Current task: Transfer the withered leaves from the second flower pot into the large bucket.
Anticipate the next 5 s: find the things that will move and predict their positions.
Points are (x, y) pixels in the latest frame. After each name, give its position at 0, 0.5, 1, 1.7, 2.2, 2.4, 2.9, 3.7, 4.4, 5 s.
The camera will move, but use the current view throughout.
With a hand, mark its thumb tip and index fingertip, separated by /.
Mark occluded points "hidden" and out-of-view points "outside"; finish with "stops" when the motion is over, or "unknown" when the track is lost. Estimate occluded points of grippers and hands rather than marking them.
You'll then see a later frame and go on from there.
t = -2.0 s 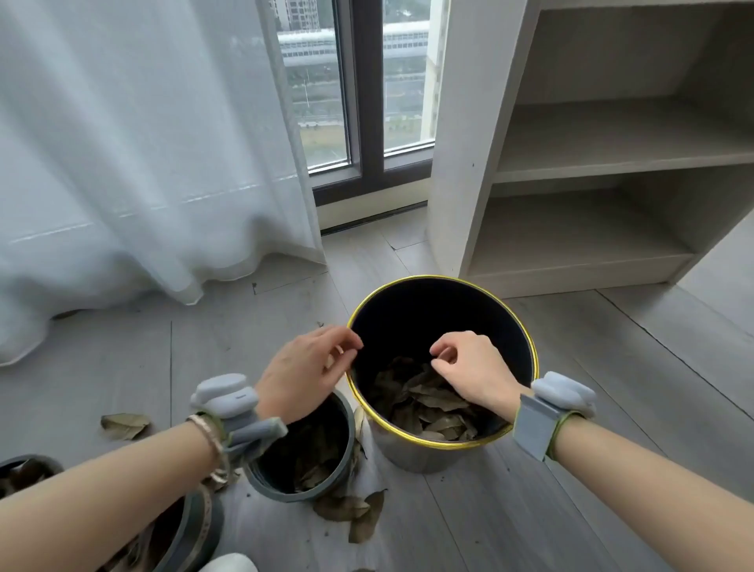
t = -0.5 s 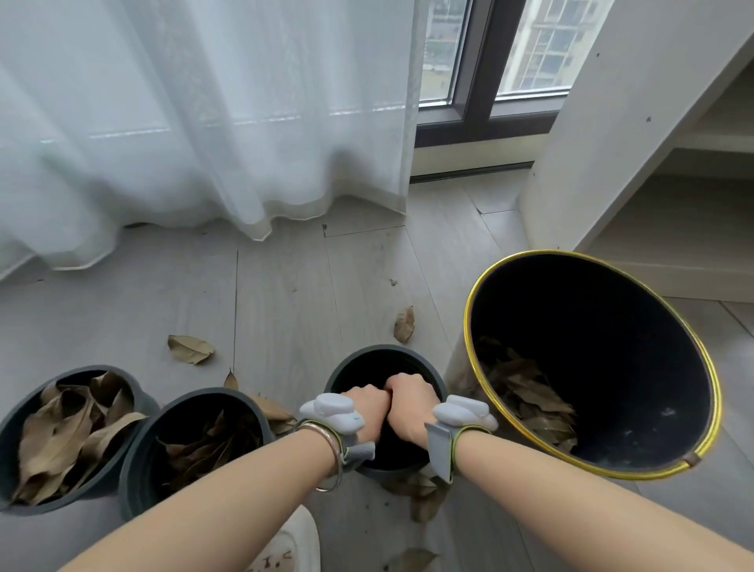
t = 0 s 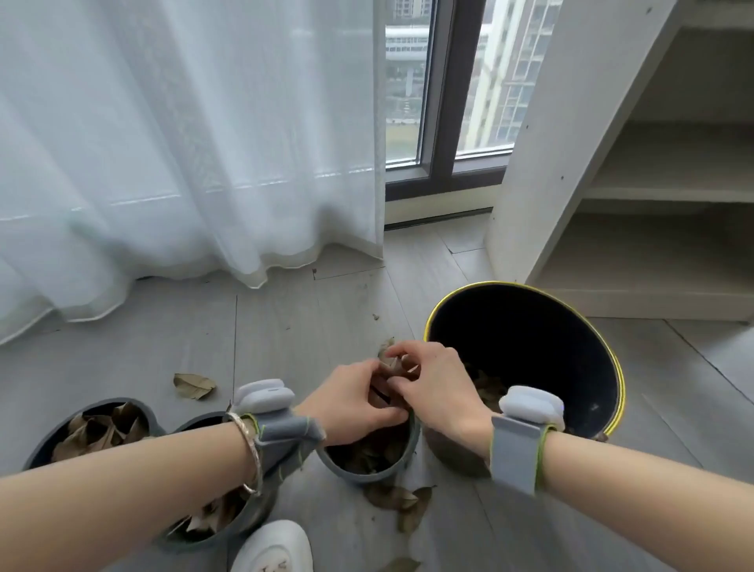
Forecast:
handful of withered brown leaves: (386, 383) (507, 386) (501, 406) hidden hidden hidden hidden hidden hidden hidden
handful of withered brown leaves: hidden hidden hidden hidden hidden (374, 442) (377, 407) (509, 398) (484, 396) hidden
left hand: (407, 412)/(398, 377) (517, 398)/(498, 363) (503, 389)/(497, 366) (356, 441)/(361, 410) (358, 425)/(358, 424) (356, 423)/(356, 426) (374, 414)/(368, 398) (503, 382)/(507, 376) (363, 439)/(353, 409) unknown
right hand: (390, 377)/(380, 352) (506, 378)/(510, 350) (517, 403)/(508, 389) (374, 447)/(377, 414) (380, 431)/(379, 433) (385, 423)/(380, 426) (375, 412)/(362, 400) (521, 413)/(510, 395) (368, 438)/(369, 410) (370, 447)/(374, 432)

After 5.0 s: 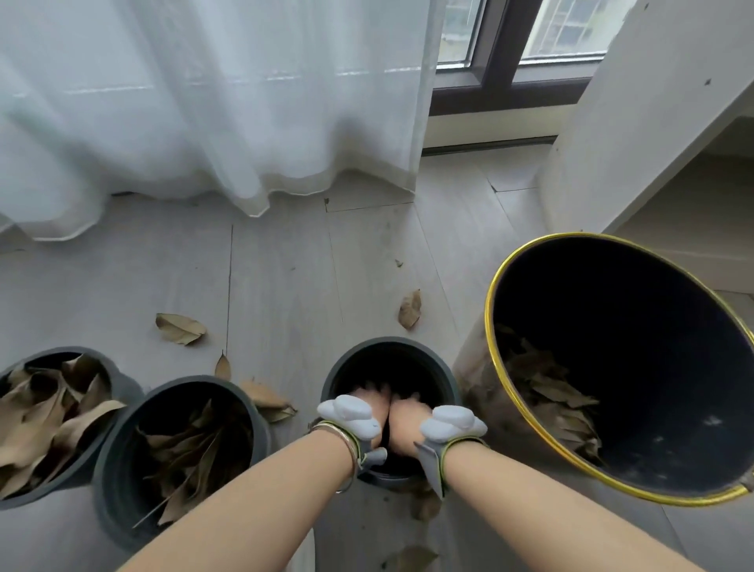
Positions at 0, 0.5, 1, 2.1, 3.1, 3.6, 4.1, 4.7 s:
handful of withered brown leaves: hidden (393, 412) (399, 363) (560, 384) (547, 395) hidden hidden hidden
handful of withered brown leaves: hidden hidden hidden hidden hidden hidden (393, 404) (441, 376)
right hand: (389, 424)/(394, 404) (410, 400)/(404, 399) (427, 374)/(419, 362) (626, 399)/(597, 377) (398, 417)/(408, 392) (399, 404)/(409, 389) (400, 414)/(401, 404) (462, 374)/(431, 330)

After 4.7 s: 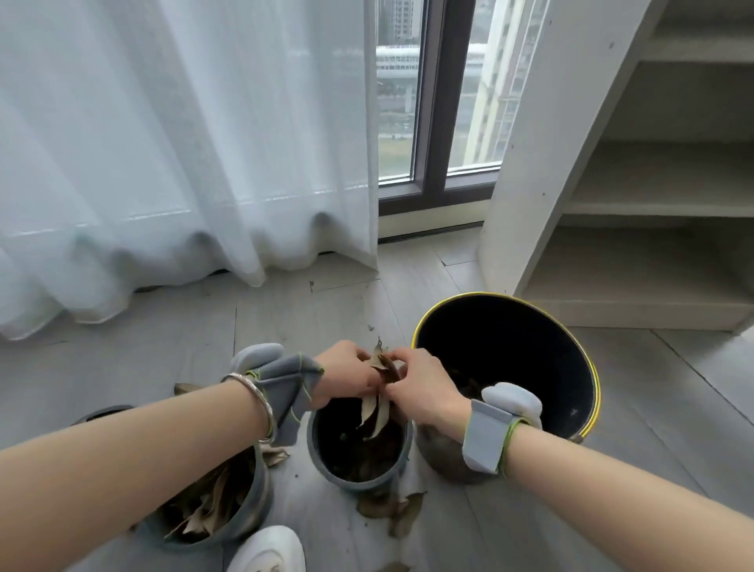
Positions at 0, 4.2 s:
handful of withered brown leaves: (379, 387) (481, 412)
left hand: (387, 384)/(386, 380) (343, 452)/(340, 447)
right hand: (391, 384)/(373, 359) (364, 433)/(363, 432)

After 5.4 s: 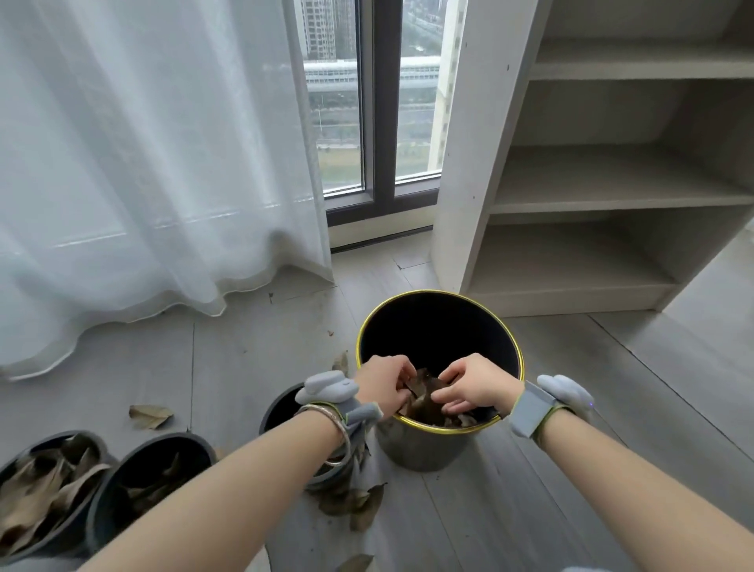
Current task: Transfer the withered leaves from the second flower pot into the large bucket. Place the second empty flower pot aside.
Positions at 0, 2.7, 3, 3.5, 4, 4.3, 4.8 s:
dark green plastic flower pot: (310, 440) (267, 302) (278, 311) (265, 324) (312, 307) (380, 271) (690, 372)
small bunch of dry leaf scraps: hidden hidden hidden (366, 340) (418, 381) (432, 389) hidden
left hand: (407, 385)/(415, 368) (240, 334)/(220, 347) (251, 339)/(231, 350) (247, 349)/(225, 358) (281, 326)/(265, 338) (335, 295)/(322, 302) (605, 366)/(595, 365)
right hand: (432, 399)/(436, 382) (291, 301)/(297, 297) (311, 304)/(308, 305) (373, 346)/(369, 343) (430, 382)/(424, 383) (459, 311)/(440, 321) (718, 430)/(718, 428)

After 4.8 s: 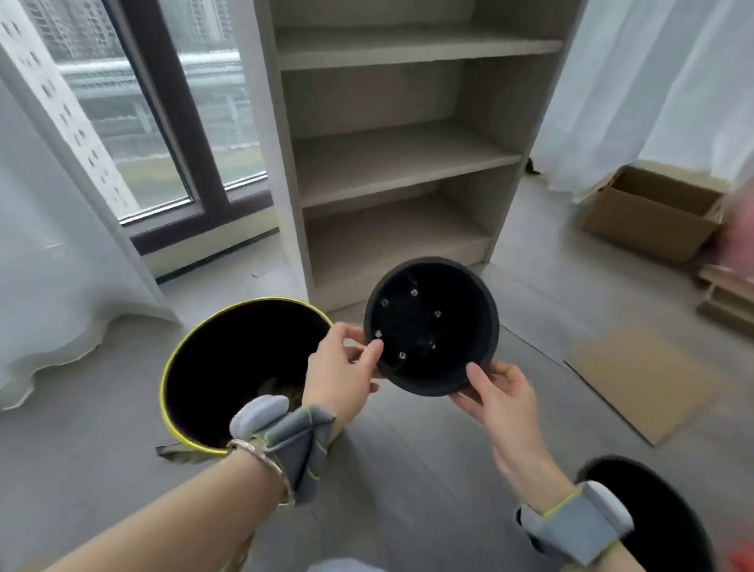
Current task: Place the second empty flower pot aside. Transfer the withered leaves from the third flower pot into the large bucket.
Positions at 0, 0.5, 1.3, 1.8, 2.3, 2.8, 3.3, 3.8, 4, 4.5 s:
dark green plastic flower pot: (430, 327) (509, 443) (504, 455) hidden hidden hidden hidden hidden hidden hidden
left hand: (378, 339)/(371, 340) (420, 453)/(421, 436) (260, 449)/(275, 450) outside outside outside outside outside outside outside
right hand: (471, 365)/(472, 364) (519, 484)/(523, 489) (308, 474)/(302, 481) (85, 545)/(95, 547) outside (34, 564)/(46, 571) outside/(32, 528) outside outside outside

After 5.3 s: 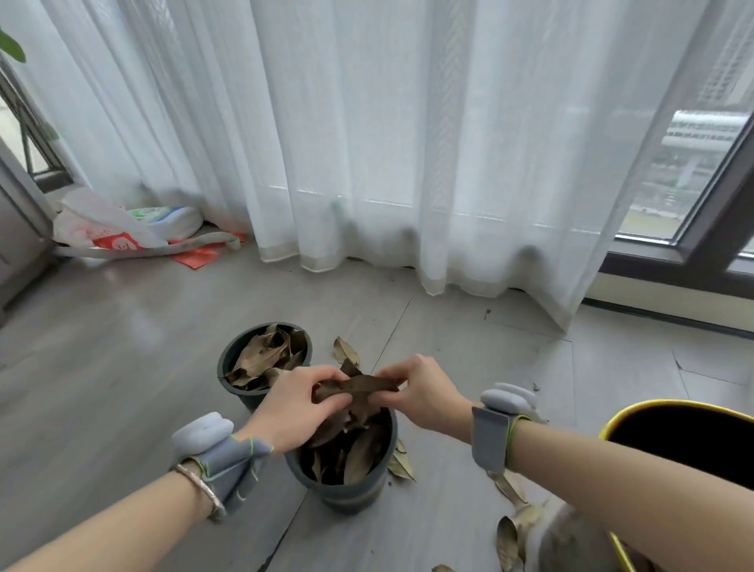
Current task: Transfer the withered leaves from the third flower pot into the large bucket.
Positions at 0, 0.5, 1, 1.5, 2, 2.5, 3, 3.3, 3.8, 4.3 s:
handful of long withered leaves: (351, 396) (675, 403) (708, 513) (603, 466) hidden hidden hidden hidden hidden hidden
handful of long withered leaves: hidden hidden hidden hidden (354, 447) (354, 447) (351, 432) (350, 424) (360, 431) (351, 404)
left hand: (357, 392)/(364, 388) (668, 401)/(672, 399) (662, 476)/(661, 478) (563, 406)/(560, 405) (436, 341)/(443, 342) (340, 460)/(329, 425) (336, 423)/(341, 409) (332, 424)/(344, 409) (350, 438)/(355, 425) (341, 408)/(354, 388)
right hand: (374, 389)/(365, 388) (693, 425)/(682, 422) (710, 524)/(700, 507) (655, 446)/(633, 426) (467, 332)/(458, 333) (353, 450)/(352, 415) (371, 401)/(361, 405) (373, 398)/(363, 399) (373, 423)/(363, 424) (367, 395)/(357, 387)

